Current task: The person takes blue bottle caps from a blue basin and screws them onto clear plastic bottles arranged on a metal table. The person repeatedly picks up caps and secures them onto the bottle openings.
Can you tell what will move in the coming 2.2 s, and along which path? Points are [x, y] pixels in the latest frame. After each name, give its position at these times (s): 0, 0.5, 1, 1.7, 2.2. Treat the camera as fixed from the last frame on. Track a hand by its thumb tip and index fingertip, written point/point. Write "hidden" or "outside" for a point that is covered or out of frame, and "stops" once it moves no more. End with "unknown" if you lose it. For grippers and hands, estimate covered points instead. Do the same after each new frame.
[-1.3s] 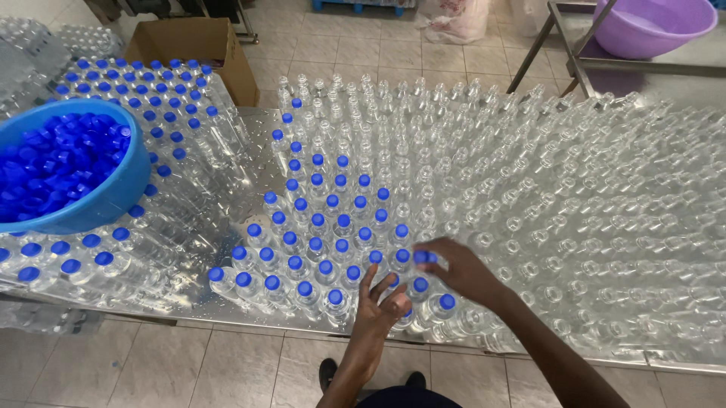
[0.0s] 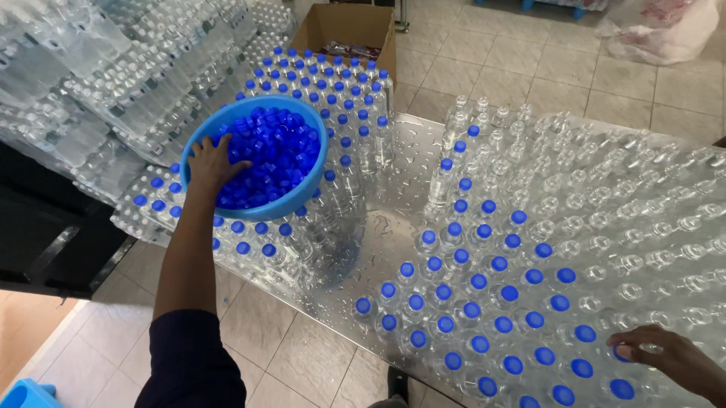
handful of blue bottle caps: hidden hidden [225, 147] [241, 145] [460, 255]
left hand: [251, 164]/[227, 134] [265, 161]/[240, 146] [228, 154]/[225, 143] [240, 132]/[237, 133] [455, 238]/[449, 237]
right hand: [620, 351]/[609, 347] [618, 351]/[607, 345] [620, 351]/[609, 344] [653, 351]/[656, 341] [620, 378]/[615, 350]

